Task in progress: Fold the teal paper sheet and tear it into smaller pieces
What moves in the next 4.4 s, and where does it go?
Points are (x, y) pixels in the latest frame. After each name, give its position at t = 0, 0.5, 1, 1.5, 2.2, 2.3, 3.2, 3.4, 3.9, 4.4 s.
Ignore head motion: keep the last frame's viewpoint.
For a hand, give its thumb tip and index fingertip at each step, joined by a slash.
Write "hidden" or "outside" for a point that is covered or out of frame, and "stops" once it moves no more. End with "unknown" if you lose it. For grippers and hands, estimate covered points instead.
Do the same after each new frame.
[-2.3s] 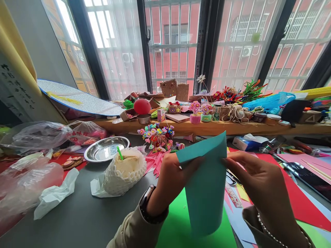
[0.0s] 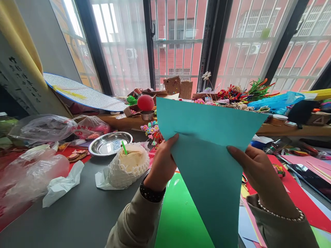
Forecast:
teal paper sheet: (209, 158) (211, 161) (211, 161) (210, 159) (215, 156) (208, 165) (221, 198) (221, 198) (224, 191) (223, 194)
left hand: (178, 134)/(182, 133) (187, 138)/(186, 132) (187, 140)/(186, 129) (186, 139)/(186, 131) (160, 132)/(157, 119) (169, 137)/(169, 123) (217, 177)/(216, 169) (217, 175)/(217, 168) (219, 176)/(214, 168) (219, 175)/(214, 168)
right hand: (229, 149)/(222, 149) (227, 153)/(227, 160) (226, 152)/(226, 157) (227, 154)/(225, 157) (238, 154)/(226, 144) (232, 160)/(216, 155) (241, 175)/(229, 169) (242, 177)/(228, 169) (241, 174)/(227, 169) (243, 175)/(233, 174)

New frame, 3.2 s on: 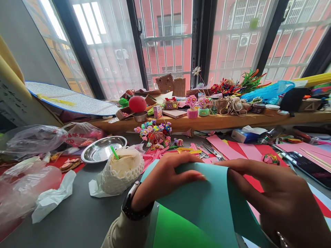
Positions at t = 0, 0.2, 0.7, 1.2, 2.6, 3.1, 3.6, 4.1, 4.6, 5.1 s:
teal paper sheet: (209, 198) (209, 199) (213, 190) (211, 194) (210, 191) (203, 181) (200, 179) (198, 180) (194, 178) (196, 176)
left hand: (205, 177)/(206, 167) (205, 174)/(206, 167) (208, 175)/(204, 167) (207, 174)/(203, 167) (205, 165)/(202, 164) (202, 162)/(198, 159) (199, 158)/(198, 161) (203, 164)/(202, 164) (200, 164)/(197, 164) (199, 167)/(195, 166)
right hand: (228, 173)/(216, 168) (229, 175)/(215, 168) (228, 171)/(215, 168) (229, 173)/(219, 173) (229, 164)/(220, 168) (221, 161)/(217, 160) (221, 160)/(216, 160) (218, 163)/(216, 166) (218, 165)/(216, 166) (222, 166)/(219, 168)

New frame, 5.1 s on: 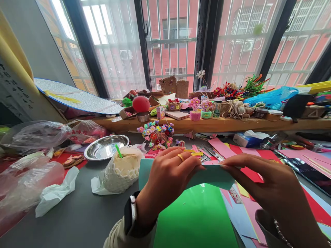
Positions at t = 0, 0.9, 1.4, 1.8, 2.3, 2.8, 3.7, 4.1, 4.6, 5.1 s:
teal paper sheet: (201, 177) (205, 172) (208, 169) (210, 167) (199, 176) (149, 180) (201, 161) (204, 170) (157, 174) (178, 155)
left hand: (203, 168)/(199, 167) (182, 160)/(178, 160) (167, 154)/(163, 155) (158, 150)/(159, 149) (202, 170)/(203, 169) (200, 171)/(203, 171) (154, 153)/(160, 142) (197, 168)/(199, 170) (201, 171)/(202, 173) (174, 157)/(177, 158)
right hand: (227, 168)/(224, 170) (245, 166)/(242, 165) (252, 162)/(248, 160) (254, 159)/(251, 156) (220, 169)/(214, 171) (212, 172)/(207, 170) (246, 159)/(239, 157) (228, 165)/(221, 165) (219, 170)/(213, 171) (248, 157)/(243, 154)

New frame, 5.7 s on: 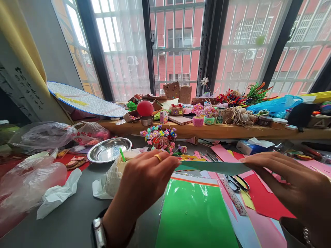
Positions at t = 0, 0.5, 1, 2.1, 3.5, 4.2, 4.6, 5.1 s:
teal paper sheet: (207, 167) (160, 184) (199, 169) (155, 176) (213, 168) (192, 170) (206, 186) (208, 171)
left hand: (172, 163)/(174, 164) (208, 177)/(210, 177) (192, 167)/(195, 171) (203, 176)/(205, 173) (160, 152)/(163, 152) (182, 164)/(186, 165) (200, 177)/(203, 179) (159, 151)/(163, 148)
right hand: (257, 167)/(248, 164) (226, 177)/(218, 176) (234, 174)/(228, 167) (218, 175)/(208, 175) (237, 166)/(232, 163) (232, 168)/(225, 165) (218, 177)/(211, 175) (232, 168)/(227, 164)

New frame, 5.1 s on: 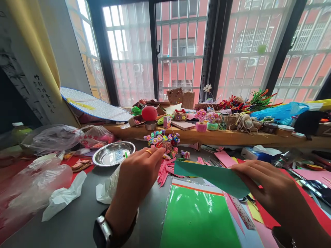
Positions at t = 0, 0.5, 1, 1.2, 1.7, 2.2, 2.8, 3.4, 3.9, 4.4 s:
teal paper sheet: (213, 176) (201, 178) (209, 187) (207, 174) (214, 181) (212, 188) (213, 172) (219, 179) (219, 175) (205, 165)
left hand: (164, 154)/(168, 152) (195, 174)/(196, 175) (201, 181)/(204, 183) (176, 167)/(182, 167) (203, 175)/(206, 175) (199, 176)/(201, 179) (195, 173)/(196, 176) (177, 164)/(182, 161) (209, 174)/(206, 164) (198, 159)/(199, 158)
right hand: (238, 174)/(232, 170) (231, 176)/(223, 173) (221, 183)/(213, 180) (239, 177)/(230, 173) (236, 178)/(229, 175) (227, 180)/(219, 177) (232, 171)/(228, 165) (238, 174)/(230, 174) (233, 160)/(229, 160) (219, 182)/(223, 145)

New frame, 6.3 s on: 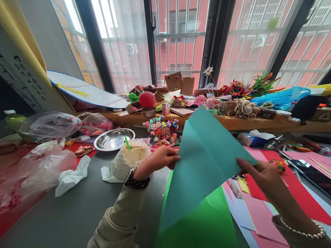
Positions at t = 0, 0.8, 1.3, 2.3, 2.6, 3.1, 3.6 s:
teal paper sheet: (203, 160) (207, 223) (204, 222) (194, 225) stops
small patterned ruler: (233, 187) (233, 187) (228, 175) (213, 186) (211, 189) (203, 191) (203, 188)
left hand: (184, 161)/(177, 166) (201, 215)/(200, 194) (202, 215)/(202, 187) (207, 188)/(210, 201) (208, 196)/(206, 201) (197, 202)/(195, 187) (206, 213)/(201, 185)

